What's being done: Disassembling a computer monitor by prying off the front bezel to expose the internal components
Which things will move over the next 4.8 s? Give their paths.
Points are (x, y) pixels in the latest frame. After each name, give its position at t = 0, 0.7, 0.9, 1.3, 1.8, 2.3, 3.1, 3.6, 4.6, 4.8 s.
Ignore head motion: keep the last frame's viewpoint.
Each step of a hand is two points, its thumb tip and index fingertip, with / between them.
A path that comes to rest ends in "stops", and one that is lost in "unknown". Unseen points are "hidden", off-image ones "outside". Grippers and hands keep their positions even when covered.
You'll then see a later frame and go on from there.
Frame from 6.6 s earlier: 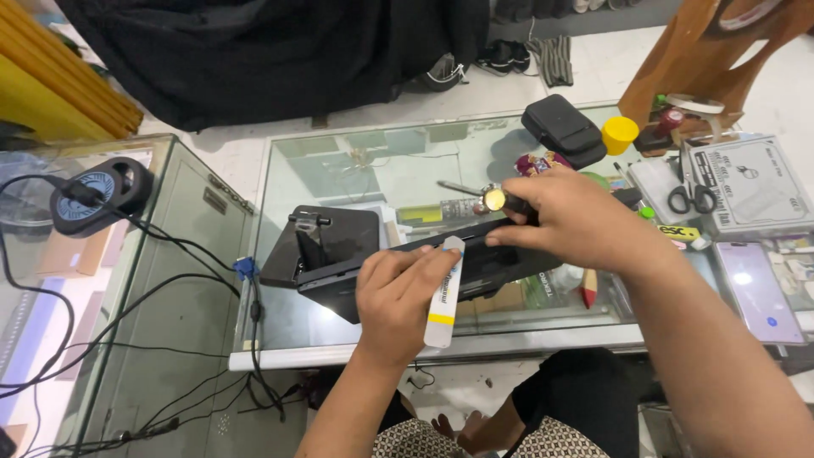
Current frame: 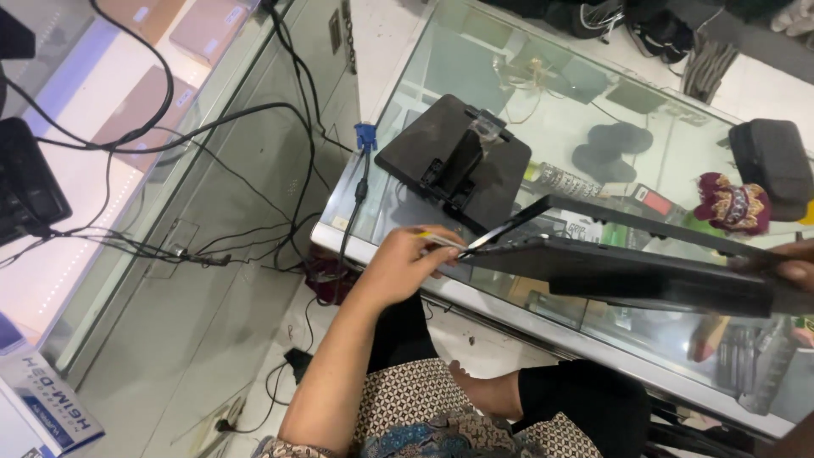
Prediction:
black LG monitor: (642, 261) (722, 318) (674, 336) (671, 353) (584, 355) (612, 339) (613, 334) (621, 330) (596, 239) (605, 237)
white pry tool with yellow stripe: (439, 239) (696, 339) (675, 318) (599, 372) (517, 421) (553, 418) (473, 322) (480, 381) (568, 362) (553, 365)
black-handled metal screwdriver: hidden outside (801, 348) outside outside outside (780, 449) outside (732, 141) (757, 146)
left hand: (455, 249)/(462, 251) (672, 327)/(736, 311) (670, 377)/(668, 316) (585, 403)/(588, 365) (510, 442)/(510, 412) (560, 438)/(546, 411) (504, 326)/(485, 317) (510, 381)/(495, 371) (597, 359)/(600, 373) (579, 364)/(583, 375)
right hand: (770, 268)/(745, 264) (770, 317)/outside (757, 359)/outside outside outside outside (733, 417)/(758, 435) (771, 344)/outside (702, 167)/(719, 161) (724, 167)/(746, 168)

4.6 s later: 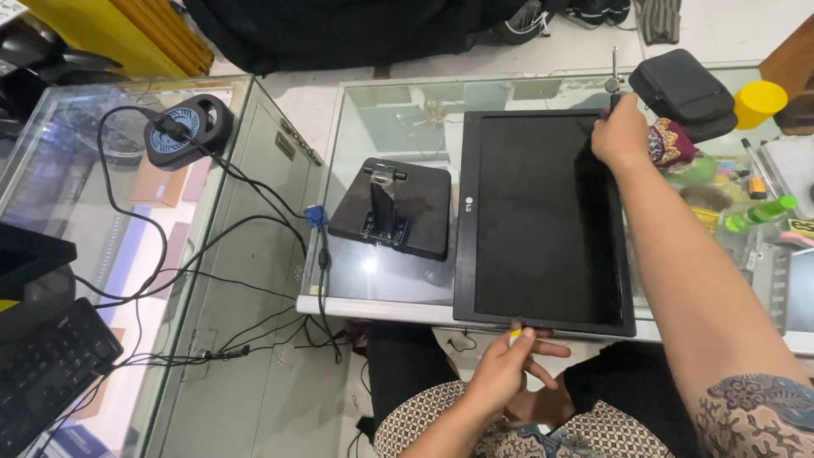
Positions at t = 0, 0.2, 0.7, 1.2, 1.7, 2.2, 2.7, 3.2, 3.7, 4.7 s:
black LG monitor: (544, 219) (541, 215) (541, 211) (541, 211) (534, 208) (530, 210) (529, 209) (529, 211) (533, 205) (534, 214)
white pry tool with yellow stripe: (515, 337) (510, 345) (530, 390) (519, 394) (497, 370) (475, 347) (483, 346) (469, 335) (472, 354) (470, 352)
black-handled metal screwdriver: (614, 92) (626, 90) (657, 289) (667, 265) (652, 271) stops
left hand: (531, 326)/(553, 338) (526, 336)/(544, 345) (523, 387)/(530, 396) (515, 394)/(521, 396) (487, 371)/(493, 377) (475, 346)/(484, 348) (481, 328)/(486, 323) (468, 321)/(477, 319) (468, 328)/(475, 326) (463, 331)/(475, 332)
right hand: (604, 122)/(616, 111) (611, 117)/(631, 110) (651, 306)/(658, 298) (654, 275)/(667, 257) (515, 326)/(512, 307) (515, 314)/(517, 300) (513, 313)/(515, 300) (509, 314)/(511, 302) (506, 319)/(508, 309) (505, 326)/(511, 317)

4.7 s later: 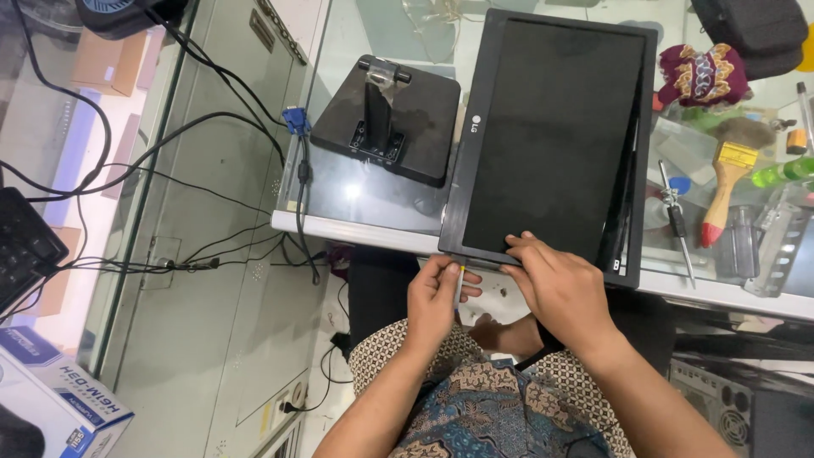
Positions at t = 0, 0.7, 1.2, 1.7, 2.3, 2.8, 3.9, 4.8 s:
black LG monitor: (553, 142) (555, 144) (556, 139) (554, 145) (566, 155) (547, 177) (556, 178) (550, 178)
white pry tool with yellow stripe: (458, 288) (447, 304) (450, 253) (462, 229) (477, 196) (470, 251) outside outside
black monitor stand: (387, 120) (387, 120) (387, 120) (387, 120) (387, 120) (387, 120) (397, 35) outside
left hand: (453, 266)/(465, 267) (454, 276)/(462, 278) (470, 253)/(460, 242) (470, 185)/(468, 186) (518, 190)/(505, 197) (493, 241)/(491, 256) (419, 5)/outside outside
right hand: (502, 265)/(509, 256) (502, 264)/(507, 253) (530, 275)/(530, 256) (631, 249)/(644, 239) (680, 230)/(681, 218) (680, 232)/(676, 214) (676, 226)/(693, 209) (674, 223)/(689, 197)

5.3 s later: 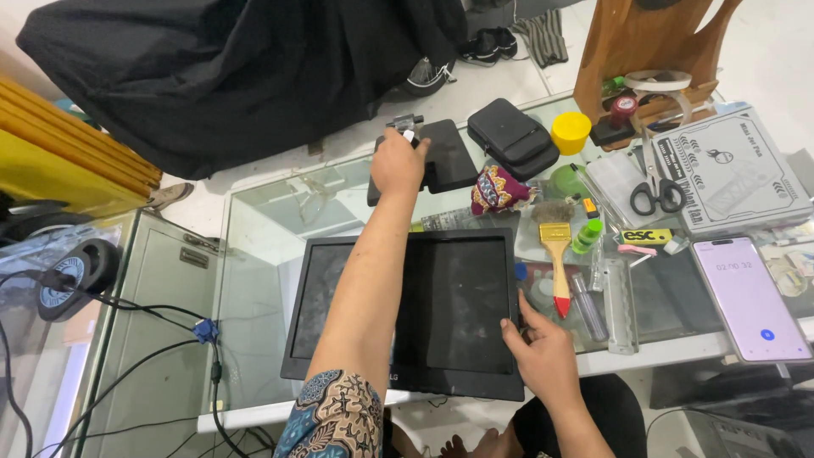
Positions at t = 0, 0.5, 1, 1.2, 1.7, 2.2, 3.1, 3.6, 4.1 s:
black LG monitor: (407, 309) (410, 312) (399, 313) (389, 316) stops
white pry tool with yellow stripe: (408, 136) (379, 166) (323, 427) (378, 434) (408, 449) (422, 431) (434, 434) (410, 436) (410, 434)
black monitor stand: (422, 162) (436, 171) stops
left hand: (428, 140)/(399, 144) (395, 169)/(375, 183) (317, 396)/(345, 416) (376, 437)/(389, 445) (413, 442)/(419, 424) (425, 416)/(431, 405) (428, 412)/(436, 402) (410, 404)/(419, 401) (406, 404)/(416, 402)
right hand: (506, 325)/(517, 293) (506, 323)/(518, 296) (498, 335)/(514, 310) (451, 406)/(443, 359) (451, 400)/(440, 373) (438, 401)/(434, 377) stops

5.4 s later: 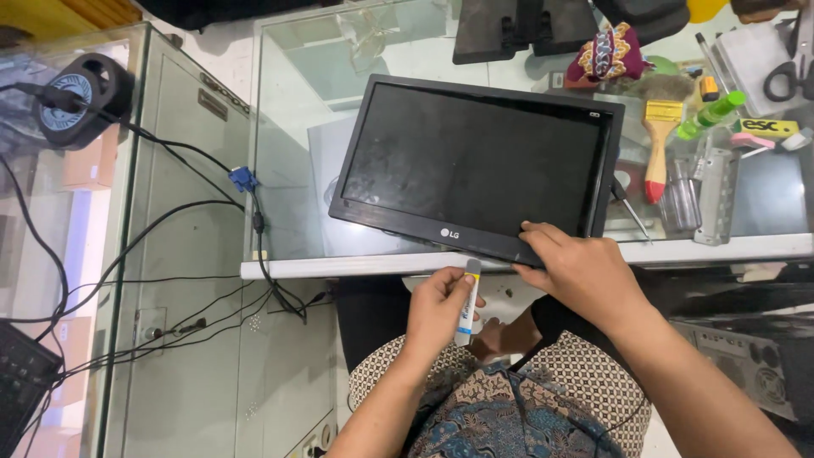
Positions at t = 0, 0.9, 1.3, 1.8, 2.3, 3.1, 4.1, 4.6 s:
white pry tool with yellow stripe: (468, 302) (444, 285) (447, 281) (447, 282) (446, 284) (434, 288) (429, 273) (308, 206)
left hand: (469, 277)/(475, 279) (446, 261)/(452, 262) (447, 259)/(453, 259) (448, 257)/(455, 266) (446, 257)/(455, 260) (434, 261)/(443, 262) (428, 255)/(437, 258) (315, 205)/(315, 202)
right hand: (524, 267)/(530, 240) (522, 266)/(527, 239) (521, 267)/(526, 239) (515, 267)/(525, 232) (465, 255)/(461, 220) (457, 245)/(463, 222) stops

